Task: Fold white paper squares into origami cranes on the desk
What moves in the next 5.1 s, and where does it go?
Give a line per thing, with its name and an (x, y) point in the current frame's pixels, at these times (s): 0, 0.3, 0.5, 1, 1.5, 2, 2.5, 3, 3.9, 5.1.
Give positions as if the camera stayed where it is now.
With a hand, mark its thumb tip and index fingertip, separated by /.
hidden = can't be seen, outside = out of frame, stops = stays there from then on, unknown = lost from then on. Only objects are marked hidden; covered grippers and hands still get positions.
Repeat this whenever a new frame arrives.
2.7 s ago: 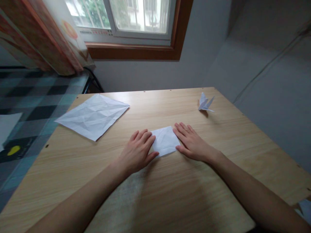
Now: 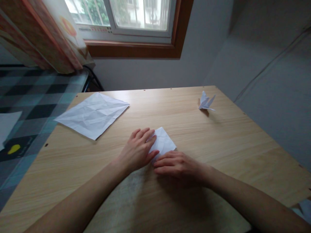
left hand: (157, 150)/(157, 139) (157, 151)/(159, 138) (157, 151)/(160, 138) (161, 157)/(161, 139) (160, 156)/(160, 139) (162, 156)/(160, 133) (148, 148)/(158, 138) (159, 149)/(155, 146) (145, 143)/(155, 134) (152, 142)/(155, 135)
right hand: (163, 173)/(157, 174) (178, 150)/(164, 144) (175, 148)/(167, 149) (168, 142)/(165, 139) (172, 147)/(168, 150) (167, 156)/(168, 151) (173, 149)/(176, 150) (168, 159)/(167, 139) (163, 152)/(162, 156) (169, 150)/(165, 152)

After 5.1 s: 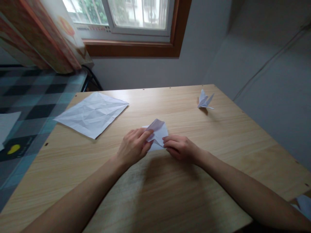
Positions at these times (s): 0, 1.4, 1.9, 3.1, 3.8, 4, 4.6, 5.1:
small folded white paper square: (157, 135) (159, 131) (162, 135) (163, 137) (163, 138) (163, 138) (159, 133) (158, 134)
left hand: (151, 140)/(154, 133) (156, 142)/(157, 139) (156, 149)/(156, 148) (155, 152)/(160, 146) (155, 152)/(163, 149) (155, 152)/(162, 149) (156, 151)/(159, 143) (156, 151)/(160, 141)
right hand: (167, 148)/(164, 150) (163, 152)/(156, 146) (168, 142)/(167, 145) (173, 123)/(171, 126) (176, 131)/(172, 134) (177, 129)/(173, 130) (166, 127)/(166, 119) (161, 137)/(156, 125)

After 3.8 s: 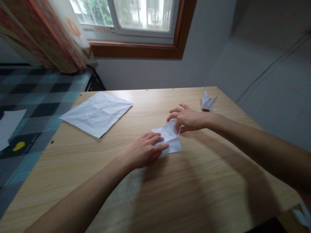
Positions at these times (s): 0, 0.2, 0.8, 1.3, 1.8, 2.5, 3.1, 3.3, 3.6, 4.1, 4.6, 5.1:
small folded white paper square: (169, 137) (169, 138) (165, 133) (164, 134) (165, 133) (163, 132) (163, 137) (163, 138) (161, 139) (162, 140) (162, 138) (159, 139)
left hand: (161, 151)/(169, 148) (161, 151)/(168, 148) (162, 151)/(165, 143) (162, 150)/(165, 141) (161, 151)/(166, 142) (162, 150)/(164, 139) (162, 151)/(158, 120) (163, 156)/(164, 133) (166, 155)/(164, 139) (166, 157)/(163, 139) (166, 158)/(161, 139) (165, 158)/(164, 134)
right hand: (181, 131)/(178, 134) (182, 129)/(179, 130) (171, 127)/(172, 119) (166, 136)/(161, 125) unknown

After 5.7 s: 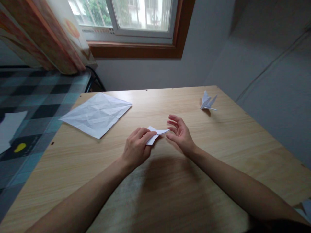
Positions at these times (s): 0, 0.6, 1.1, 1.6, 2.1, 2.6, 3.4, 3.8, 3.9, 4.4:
small folded white paper square: (155, 135) (162, 139) (160, 139) (160, 136) (158, 131) (159, 130) (159, 130) (160, 136) stops
left hand: (152, 140)/(157, 134) (151, 133)/(146, 118) (164, 152)/(161, 133) (164, 155)/(159, 133) (156, 144)/(155, 143) (154, 138)/(151, 141) (156, 141)/(157, 138) (155, 140)/(154, 134) (155, 140)/(156, 133) (154, 141)/(160, 134)
right hand: (165, 134)/(170, 117) (165, 137)/(162, 122) (160, 145)/(157, 130) (167, 150)/(162, 133) (165, 146)/(167, 141) (168, 138)/(170, 141) (174, 143)/(173, 147) (162, 158)/(164, 162) (157, 167)/(157, 168) (167, 140)/(164, 142)

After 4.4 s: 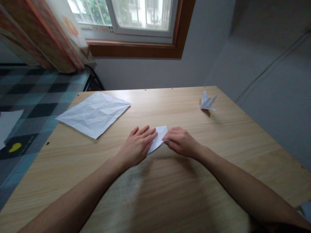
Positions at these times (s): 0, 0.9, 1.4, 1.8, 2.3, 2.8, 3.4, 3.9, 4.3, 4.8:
left hand: (152, 142)/(159, 134) (156, 147)/(159, 134) (156, 147)/(158, 135) (156, 145)/(156, 127) (144, 144)/(156, 135) (157, 151)/(156, 138) (147, 143)/(147, 144) (147, 144)/(153, 135) (155, 150)/(158, 145) (152, 148)/(156, 146)
right hand: (166, 141)/(162, 143) (169, 143)/(166, 145) (168, 142)/(161, 132) (167, 142)/(162, 145) (163, 153)/(166, 149) (169, 143)/(168, 145) (166, 151)/(167, 148) (156, 153)/(153, 146) (150, 151)/(147, 149) (160, 149)/(154, 146)

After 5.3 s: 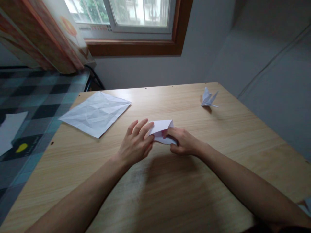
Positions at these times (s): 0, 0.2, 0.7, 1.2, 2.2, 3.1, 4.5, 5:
small folded white paper square: (161, 131) (160, 133) (160, 130) (159, 129) (157, 128) (155, 135) (163, 134) (162, 134)
left hand: (151, 142)/(154, 139) (153, 142)/(153, 141) (153, 137)/(154, 120) (154, 137)/(153, 123) (152, 136)/(152, 132) (150, 134)/(146, 135) (158, 143)/(154, 145) (153, 140)/(158, 137)
right hand: (174, 145)/(164, 139) (167, 148)/(162, 143) (167, 144)/(160, 147) (167, 146)/(157, 148) (161, 147)/(155, 146) (165, 138)/(162, 139) (171, 138)/(172, 142) (164, 130)/(165, 120)

